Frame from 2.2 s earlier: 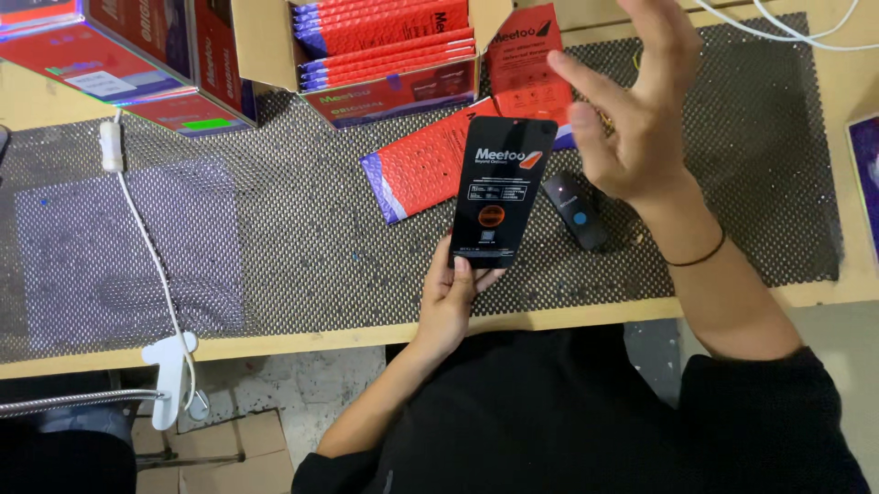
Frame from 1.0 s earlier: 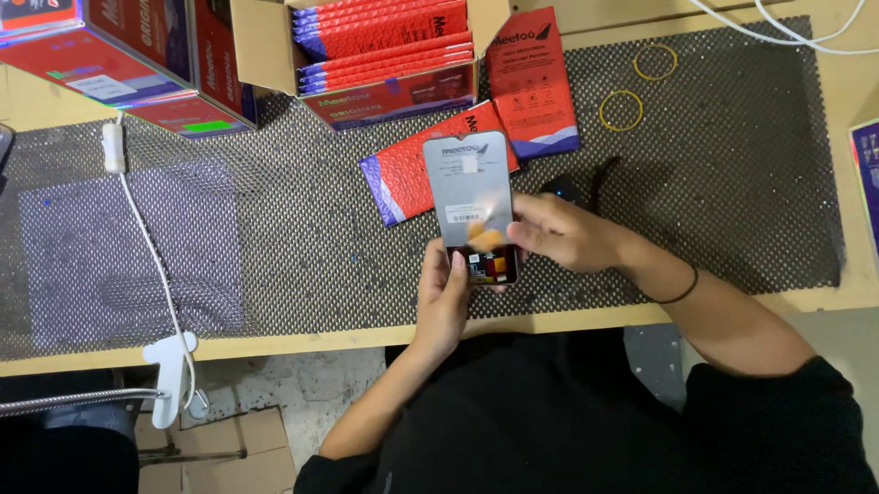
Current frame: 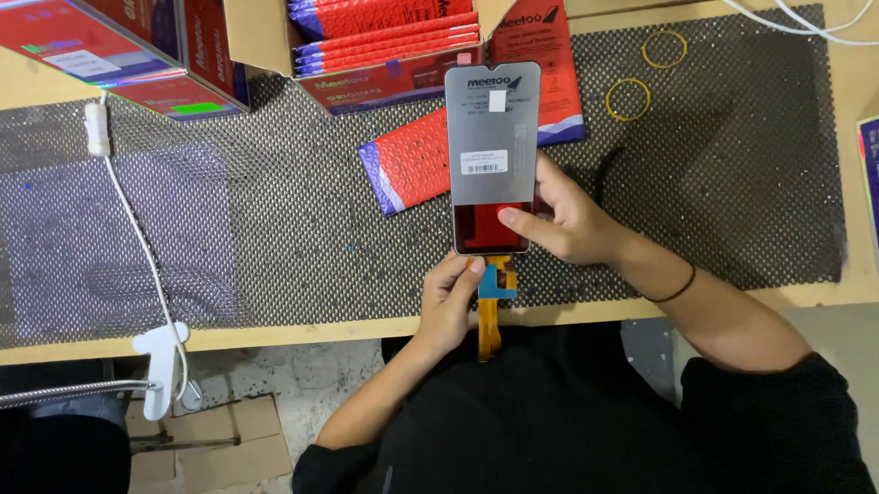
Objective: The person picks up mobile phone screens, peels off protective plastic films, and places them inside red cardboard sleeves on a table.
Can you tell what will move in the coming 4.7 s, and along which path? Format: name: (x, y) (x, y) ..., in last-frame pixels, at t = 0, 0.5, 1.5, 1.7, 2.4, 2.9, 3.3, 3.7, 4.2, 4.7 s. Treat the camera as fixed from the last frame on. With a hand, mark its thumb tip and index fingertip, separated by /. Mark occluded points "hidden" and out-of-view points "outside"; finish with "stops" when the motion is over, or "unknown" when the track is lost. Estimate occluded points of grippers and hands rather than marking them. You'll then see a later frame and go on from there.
phone screen with orange flex cable: (493, 161) (491, 162) (534, 105) (576, 67) (564, 74) (564, 76) (566, 76) (568, 73) (572, 71) (574, 69)
left hand: (480, 263)/(488, 280) (483, 266)/(492, 274) (499, 263)/(516, 250) (502, 268)/(527, 259) (522, 291)/(525, 270) (524, 302)/(528, 289) (523, 298)/(530, 290) (524, 298)/(527, 287) stops
right hand: (502, 213)/(488, 160) (498, 221)/(487, 181) (535, 172)/(533, 109) (576, 122)/(584, 61) (565, 126)/(566, 71) (567, 125)/(571, 74) (567, 124)/(573, 72) (568, 122)/(576, 68) stops

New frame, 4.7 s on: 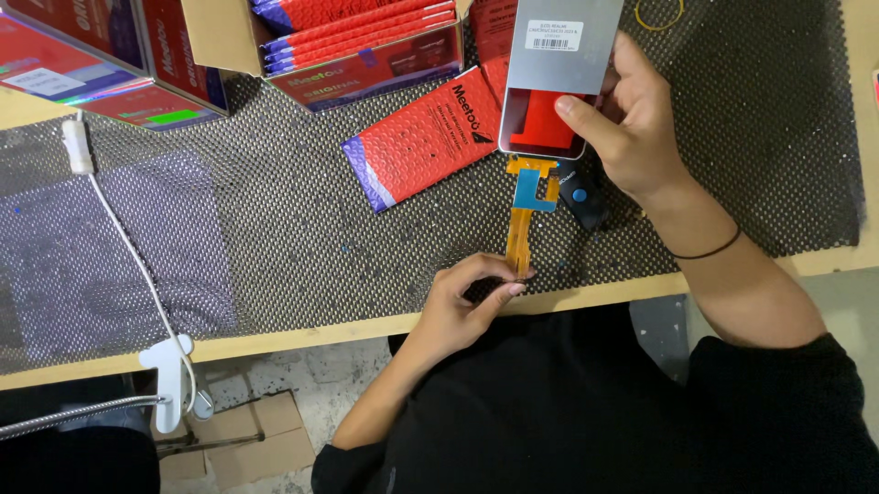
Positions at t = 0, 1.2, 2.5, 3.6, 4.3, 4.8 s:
phone screen with orange flex cable: (556, 44) (558, 42) (525, 78) (458, 183) stops
black handheld barcode scanner: (582, 196) (582, 196) (582, 196) (571, 177) (578, 155) (563, 163)
left hand: (521, 289)/(518, 282) (522, 289)/(520, 279) (534, 304)/(530, 302) (450, 245)/(455, 232) stops
right hand: (559, 100)/(565, 39) (561, 95)/(564, 39) (543, 138)/(546, 64) (542, 206)/(544, 171) (579, 168)/(567, 145) (544, 188)/(551, 153)

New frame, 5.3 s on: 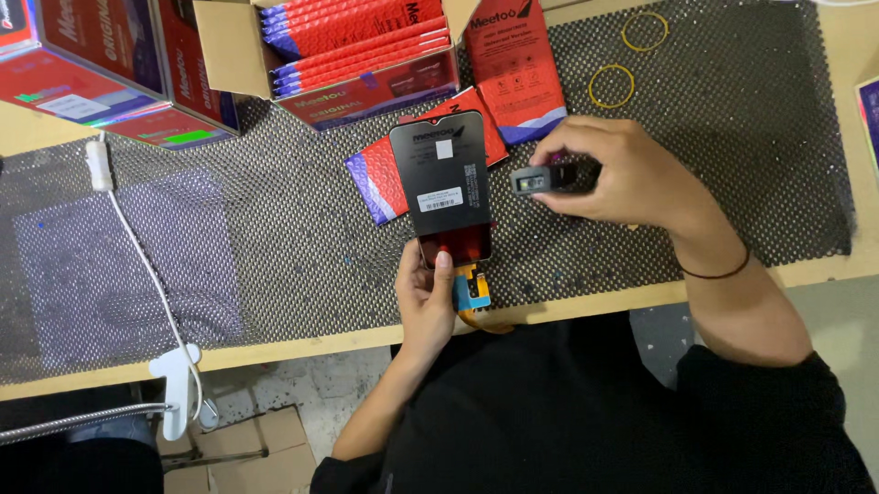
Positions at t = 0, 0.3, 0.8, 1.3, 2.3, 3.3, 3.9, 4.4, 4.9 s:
phone screen with orange flex cable: (445, 188) (435, 187) (434, 186) (425, 176) (426, 178) (528, 135) (577, 51) (558, 59) hidden
red and blue Meetoo sleeve: (385, 174) (385, 174) (385, 174) (385, 174) (385, 174) (385, 174) (417, 157) (391, 133) (402, 127)
black handheld barcode scanner: (554, 178) (574, 153) (559, 229) (535, 260) (530, 220) (575, 138) stops
left hand: (443, 247)/(446, 238) (437, 250)/(439, 235) (435, 250)/(439, 233) (433, 246)/(432, 221) (430, 247)/(432, 223) (468, 200)/(480, 168) (483, 192)/(444, 94) (485, 171)/(440, 88) (488, 176)/(456, 90)
right hand: (544, 202)/(538, 172) (554, 178)/(565, 138) (570, 242)/(571, 217) (553, 259)/(536, 261) (541, 236)/(525, 218) (580, 136)/(596, 32) (630, 20)/outside (604, 56)/outside (489, 174)/(492, 125)

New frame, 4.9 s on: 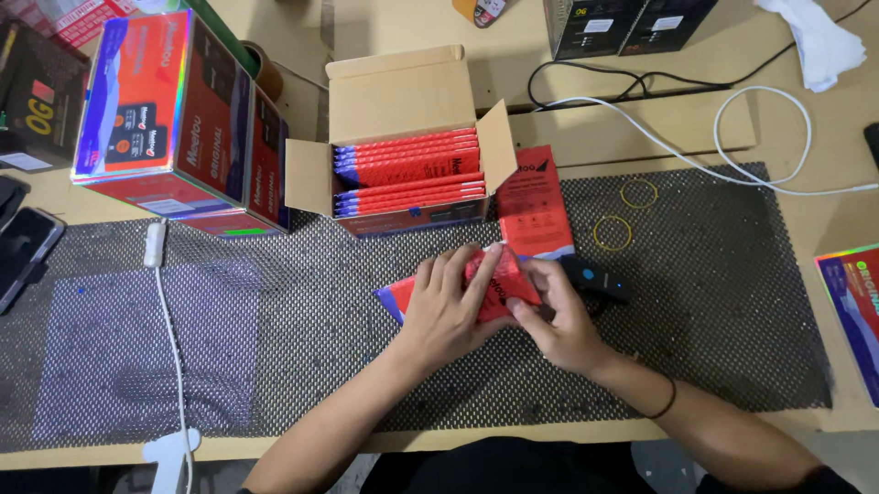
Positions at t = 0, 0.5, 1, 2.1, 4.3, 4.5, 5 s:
red and blue Meetoo sleeve: (464, 288) (483, 240) (425, 171) (412, 179) hidden hidden hidden
left hand: (513, 310)/(496, 244) (416, 248)/(430, 230) (403, 184)/(411, 163) (435, 213)/(429, 181) (608, 406)/(644, 382) (733, 435)/(799, 410) (532, 320)/(559, 301)
right hand: (512, 305)/(517, 264) (546, 283)/(555, 244) (583, 234)/(587, 204) (549, 249)/(570, 214) (164, 367)/(119, 374) (113, 298)/(32, 305) (544, 279)/(530, 237)

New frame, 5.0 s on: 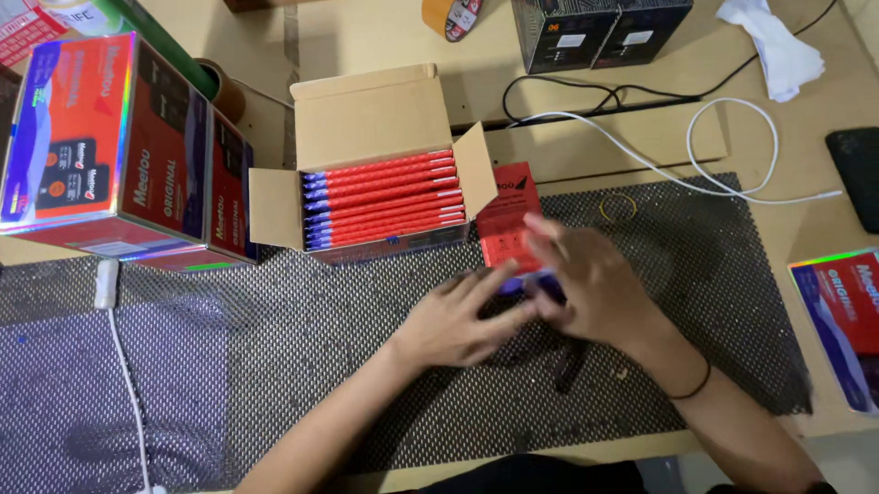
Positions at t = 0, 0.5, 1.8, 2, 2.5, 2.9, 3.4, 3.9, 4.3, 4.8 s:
red and blue Meetoo sleeve: (510, 222) (518, 224) (488, 314) (484, 320) (477, 304) (492, 277) stops
black phone screen: hidden hidden hidden hidden (620, 231) (528, 326) (448, 289) (478, 277) (461, 271) (470, 278)
clear printed protective film: hidden hidden hidden hidden (620, 231) (528, 326) (448, 289) (478, 277) (461, 271) (466, 280)
left hand: (511, 341)/(538, 321) (489, 298)/(485, 289) (463, 336)/(482, 296) (457, 337)/(486, 303) (484, 357)/(466, 291) (501, 383)/(496, 326) (462, 329)/(452, 296) (496, 357)/(482, 309) (464, 332)/(461, 302) (482, 348)/(468, 310)
right hand: (521, 296)/(505, 257) (534, 256)/(556, 221) (551, 304)/(550, 304) (539, 327)/(536, 308) (685, 204)/(666, 200) (575, 293)/(577, 299) (490, 366)/(476, 334) (491, 343)/(490, 348) (531, 267)/(525, 226) (489, 224)/(483, 217)

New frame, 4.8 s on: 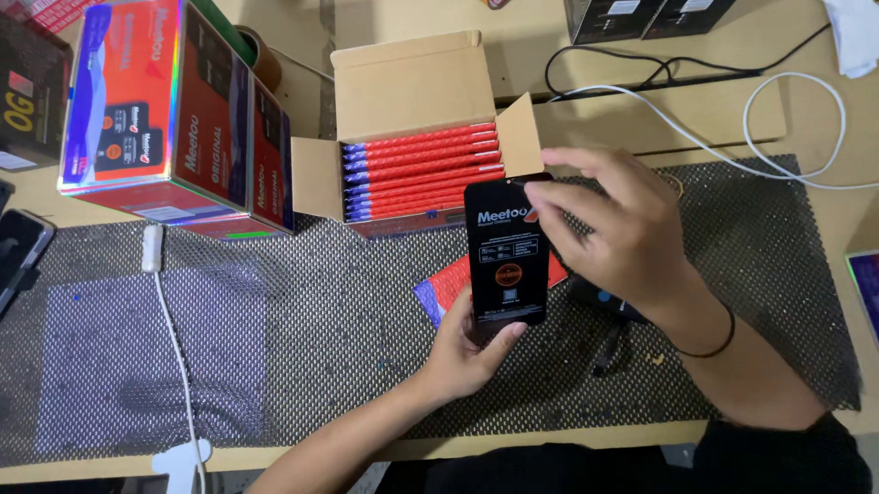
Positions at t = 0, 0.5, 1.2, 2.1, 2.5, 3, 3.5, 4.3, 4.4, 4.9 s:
black phone screen: (508, 252) (472, 222) (478, 224) (485, 219) (480, 215) (479, 217) (465, 212) (459, 206) (458, 202) (494, 218)
clear printed protective film: (508, 252) (523, 324) (566, 310) (568, 313) (564, 311) (565, 311) (526, 312) (420, 329) (419, 329) (464, 293)
left hand: (518, 323)/(505, 285) (491, 296)/(479, 263) (480, 305)/(473, 266) (488, 305)/(479, 265) (484, 303)/(478, 262) (479, 304)/(473, 264) (475, 292)/(465, 257) (452, 290)/(451, 251) (456, 294)/(444, 244) (469, 301)/(474, 264)
right hand: (539, 194)/(534, 187) (602, 361)/(592, 355) (672, 291)/(654, 281) (675, 297)/(656, 290) (677, 297)/(656, 290) (673, 296)/(652, 290) (612, 332)/(606, 323) (378, 423)/(409, 428) (382, 422)/(413, 431) (487, 323)/(512, 334)

